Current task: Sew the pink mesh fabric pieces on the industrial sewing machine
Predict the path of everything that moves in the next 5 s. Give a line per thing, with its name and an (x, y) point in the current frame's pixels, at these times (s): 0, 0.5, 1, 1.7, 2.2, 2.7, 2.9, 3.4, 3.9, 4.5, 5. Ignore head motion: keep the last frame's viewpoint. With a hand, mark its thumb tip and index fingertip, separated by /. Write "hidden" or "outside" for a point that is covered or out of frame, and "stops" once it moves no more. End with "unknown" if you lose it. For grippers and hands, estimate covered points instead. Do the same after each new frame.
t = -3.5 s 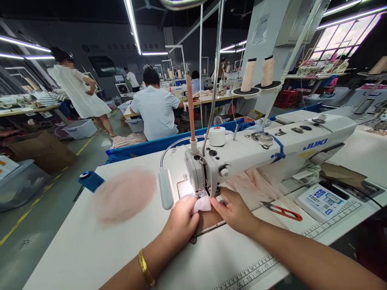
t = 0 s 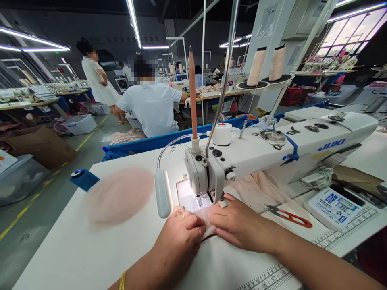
sheer pink mesh fabric piece: (205, 220) (204, 218) (203, 216) (201, 207) (198, 209) (209, 217) (203, 221) (207, 224) (206, 216) (206, 213) (207, 223)
left hand: (197, 228)/(203, 240) (197, 225)/(202, 237) (194, 222)/(198, 234) (193, 211)/(197, 217) (201, 222)/(188, 216) (207, 252)/(200, 240) (202, 236)/(199, 236) (201, 229)/(206, 232) (196, 218)/(202, 220) (211, 235)/(206, 220) (199, 232)/(208, 244)
right hand: (214, 227)/(220, 231) (214, 222)/(213, 226) (214, 218)/(214, 224) (215, 210)/(207, 209) (214, 206)/(206, 202) unknown

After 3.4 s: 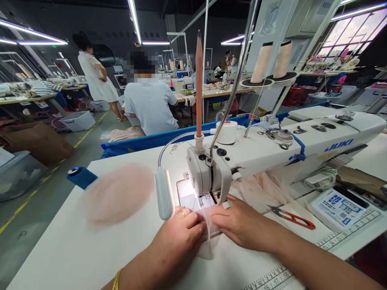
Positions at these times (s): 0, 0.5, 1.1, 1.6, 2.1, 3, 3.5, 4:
sheer pink mesh fabric piece: (208, 225) (207, 217) (207, 213) (208, 224) (204, 217) (202, 208) (197, 224) (185, 242)
left hand: (202, 230)/(207, 233) (197, 219)/(203, 221) (212, 236)/(207, 221) (200, 233)/(209, 245) (194, 221)/(197, 234) (194, 210)/(199, 211) (187, 212)/(180, 224) (174, 226)/(172, 229)
right hand: (221, 221)/(222, 230) (222, 212)/(209, 210) (212, 212)/(213, 222) (215, 233)/(222, 237) unknown

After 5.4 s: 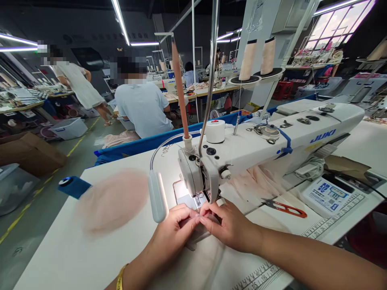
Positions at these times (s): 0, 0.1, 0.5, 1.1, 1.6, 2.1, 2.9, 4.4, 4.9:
left hand: (200, 217)/(199, 228) (200, 218)/(200, 228) (200, 218)/(203, 226) (202, 223)/(207, 221) (204, 221)/(198, 229) (208, 221)/(199, 228) (190, 215)/(193, 218) (200, 214)/(202, 221) (201, 214)/(204, 221)
right hand: (203, 219)/(203, 219) (204, 218)/(204, 220) (204, 219)/(203, 220) (206, 220)/(207, 225) (205, 216)/(207, 224) (206, 216)/(208, 223) (209, 210)/(206, 215) (207, 218)/(208, 221) (206, 218)/(206, 219)

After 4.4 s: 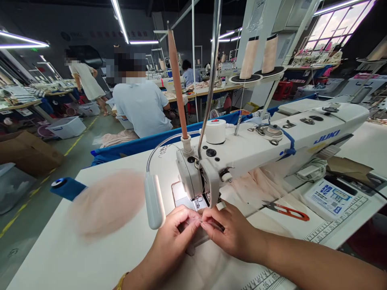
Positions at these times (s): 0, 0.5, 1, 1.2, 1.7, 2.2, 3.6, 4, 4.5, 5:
left hand: (199, 218)/(201, 225) (200, 218)/(203, 225) (200, 219)/(203, 228) (200, 219)/(203, 228) (203, 225)/(207, 224) (203, 225)/(199, 233) (192, 211)/(191, 221) (191, 210)/(193, 209) (190, 210)/(193, 217) (194, 219)/(199, 223)
right hand: (206, 222)/(207, 226) (205, 222)/(205, 223) (204, 223)/(206, 226) (204, 222)/(206, 225) (208, 219)/(207, 228) (208, 219)/(207, 228) (207, 208)/(203, 210) (210, 212)/(202, 217) stops

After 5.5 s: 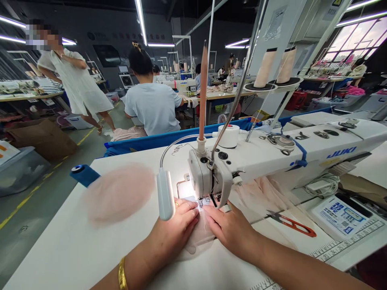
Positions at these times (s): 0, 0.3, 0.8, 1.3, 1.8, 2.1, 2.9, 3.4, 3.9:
sheer pink mesh fabric piece: (202, 230) (204, 230) (203, 230) (203, 228) (206, 228) (202, 221) (201, 211) (202, 211) (205, 221)
left hand: (194, 214)/(201, 215) (195, 219)/(202, 220) (193, 221)/(203, 219) (193, 219)/(201, 216) (206, 260)/(200, 238) (188, 224)/(193, 233) (196, 211)/(203, 216) (196, 212)/(198, 223) (197, 231)/(203, 243)
right hand: (213, 213)/(206, 214) (213, 217)/(206, 219) (213, 218)/(205, 219) (213, 216)/(204, 216) (217, 229)/(213, 231) (212, 219)/(211, 227) (212, 210)/(205, 215) (212, 209)/(206, 215) (220, 228)/(223, 237)

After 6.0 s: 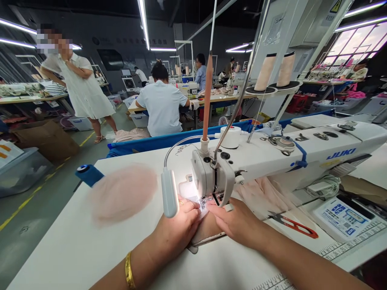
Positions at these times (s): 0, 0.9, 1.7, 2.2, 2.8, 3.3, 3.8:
sheer pink mesh fabric piece: (203, 210) (206, 219) (209, 222) (208, 221) (205, 209) stops
left hand: (198, 214)/(201, 219) (197, 228)/(203, 232) (198, 225)/(203, 233) (197, 229)/(201, 241) (198, 220)/(205, 218) (202, 212)/(202, 216) (199, 210)/(202, 217)
right hand: (221, 213)/(210, 212) (221, 220)/(216, 225) (222, 226)/(220, 234) (221, 221)/(217, 229) (216, 216)/(212, 220) (210, 207)/(212, 219) (209, 207)/(210, 219)

